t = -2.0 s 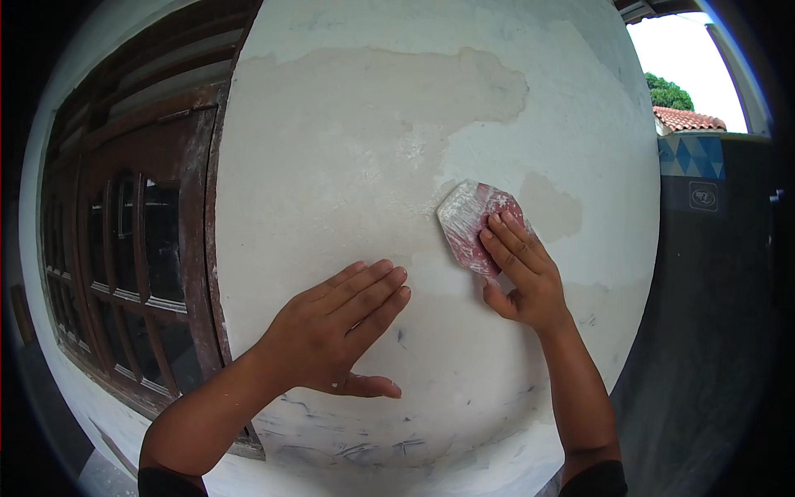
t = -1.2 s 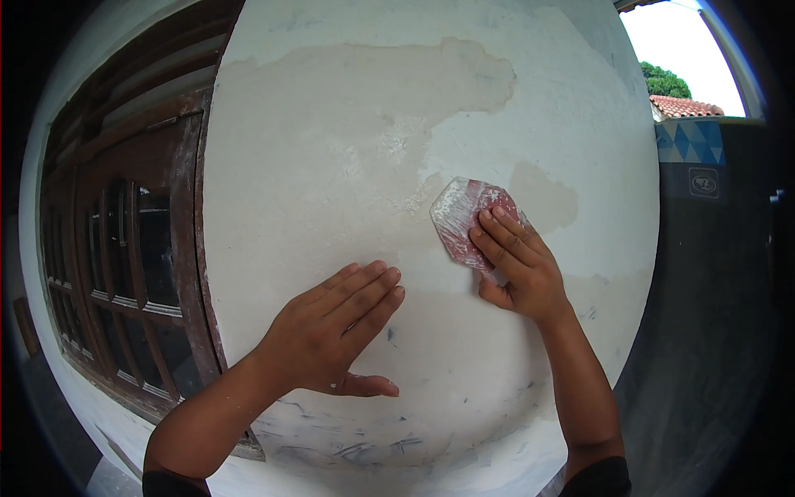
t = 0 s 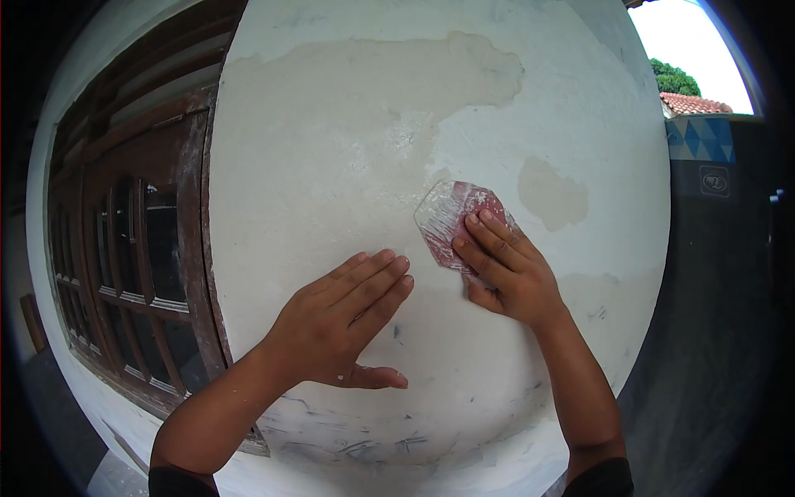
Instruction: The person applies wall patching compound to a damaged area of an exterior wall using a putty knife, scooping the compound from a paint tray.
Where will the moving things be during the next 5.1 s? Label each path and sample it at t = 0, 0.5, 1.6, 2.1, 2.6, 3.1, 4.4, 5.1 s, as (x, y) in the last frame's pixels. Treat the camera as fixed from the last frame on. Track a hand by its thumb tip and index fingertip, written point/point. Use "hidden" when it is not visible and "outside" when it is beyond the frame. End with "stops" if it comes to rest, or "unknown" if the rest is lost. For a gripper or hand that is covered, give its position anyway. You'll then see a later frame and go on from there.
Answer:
red plastic putty scraper: (461, 224) (471, 241) (457, 214) (480, 201) (462, 229) (440, 218) (439, 204) (465, 250)
left hand: (411, 385)/(405, 282) (404, 392)/(399, 283) (380, 398)/(370, 290) (380, 399)/(372, 293) (388, 400)/(381, 297) (389, 396)/(381, 295) (385, 399)/(377, 300) (379, 407)/(370, 309)
right hand: (477, 276)/(461, 243) (479, 287)/(467, 258) (493, 203)/(492, 214) (503, 227)/(495, 197) (465, 275)/(454, 244) (454, 264)/(440, 231) (456, 247)/(439, 217) (471, 285)/(456, 261)

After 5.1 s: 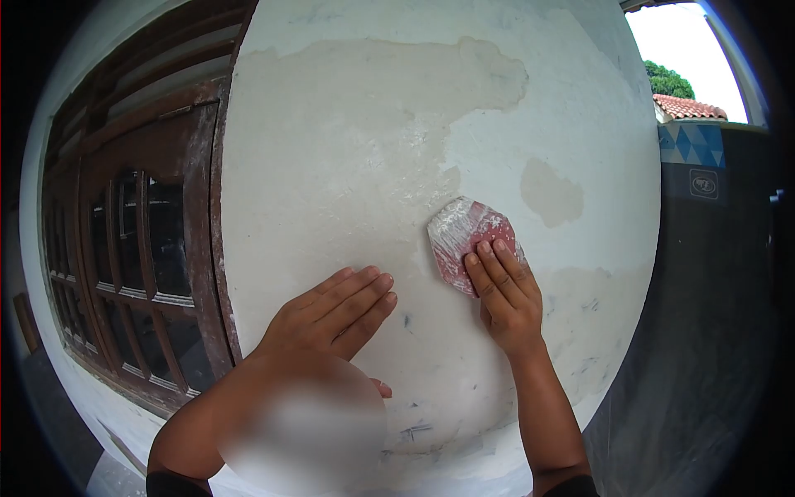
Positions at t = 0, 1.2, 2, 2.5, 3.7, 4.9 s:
red plastic putty scraper: (473, 244) (466, 250) outside outside outside outside
left hand: (399, 392)/(390, 298) (381, 396)/(371, 301) outside/(366, 484) outside outside outside
right hand: (478, 276)/(466, 253) (479, 285)/(465, 261) outside outside outside outside

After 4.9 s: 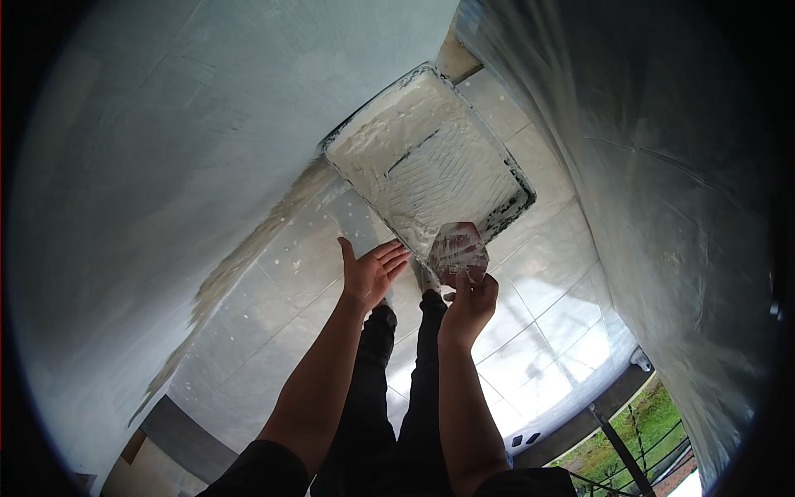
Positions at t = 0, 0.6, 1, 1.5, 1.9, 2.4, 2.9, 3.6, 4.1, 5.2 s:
red plastic putty scraper: (457, 253) (409, 285) (450, 283) (454, 248) (481, 237) (441, 239) (423, 237) (433, 240) (423, 229) (491, 221)
left hand: (337, 237)/(399, 244) (335, 239)/(399, 244) (337, 242)/(398, 244) (336, 246)/(397, 244) (343, 250)/(401, 245) (342, 249)/(399, 243) (348, 244)/(399, 241) (348, 244)/(399, 241) (348, 245)/(399, 241) (274, 318)/(346, 277)
right hand: (457, 274)/(466, 268) (417, 304)/(417, 299) (462, 296)/(463, 292) (465, 260)/(470, 253) (490, 240)/(492, 232) (457, 234)/(458, 224) (433, 226)/(433, 219) (442, 230)/(442, 226) (423, 204)/(430, 207) (549, 228)/(511, 222)

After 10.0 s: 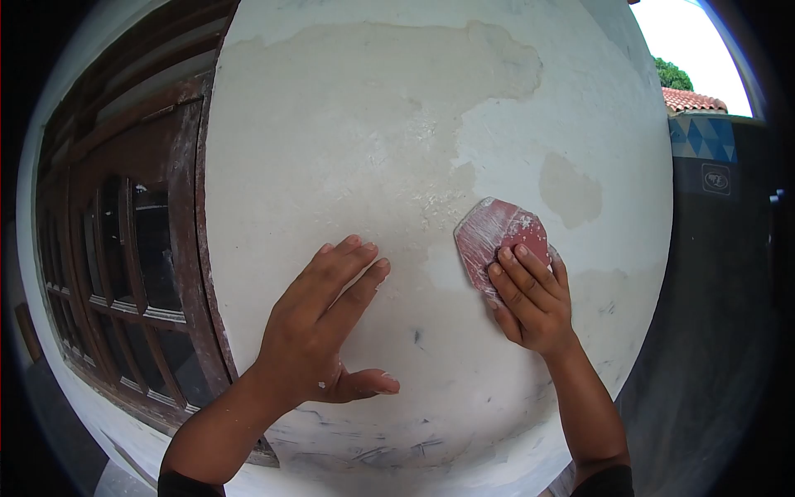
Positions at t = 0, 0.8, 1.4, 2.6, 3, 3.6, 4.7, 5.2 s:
red plastic putty scraper: (501, 245) (495, 235) (480, 225) (487, 256) (490, 252) (497, 258) (476, 234) (475, 232)
right hand: (492, 295)/(487, 264) (489, 291)/(485, 259) (479, 285)/(474, 249) (485, 308)/(479, 277) (487, 304)/(481, 273) (493, 309)/(488, 280) (471, 290)/(464, 258) (470, 288)/(463, 256)

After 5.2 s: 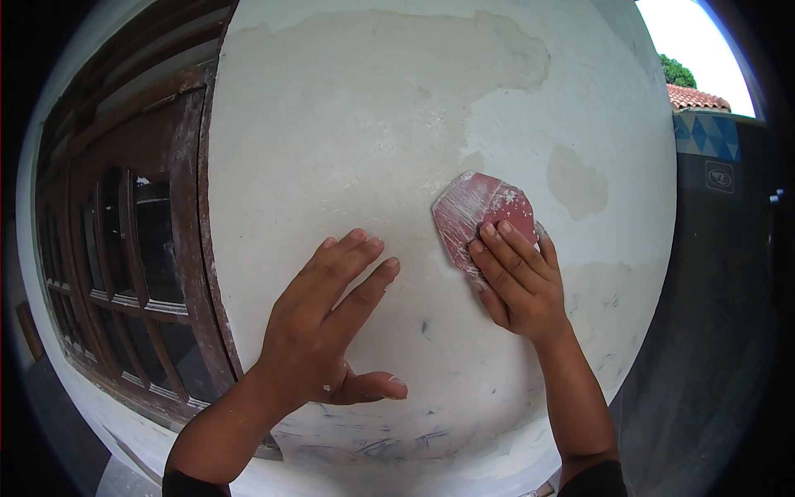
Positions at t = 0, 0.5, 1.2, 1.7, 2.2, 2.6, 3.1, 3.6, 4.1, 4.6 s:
red plastic putty scraper: (483, 221) (492, 230) (485, 232) (483, 241) (490, 244) (477, 230) (495, 250) (501, 250) (490, 240) (471, 238)
right hand: (478, 278)/(472, 246) (486, 286)/(481, 255) (481, 289)/(474, 257) (482, 299)/(474, 264) (486, 297)/(478, 264) (478, 288)/(466, 253) (494, 305)/(486, 274) (497, 306)/(491, 274) (490, 299)/(484, 263) (471, 297)/(460, 260)

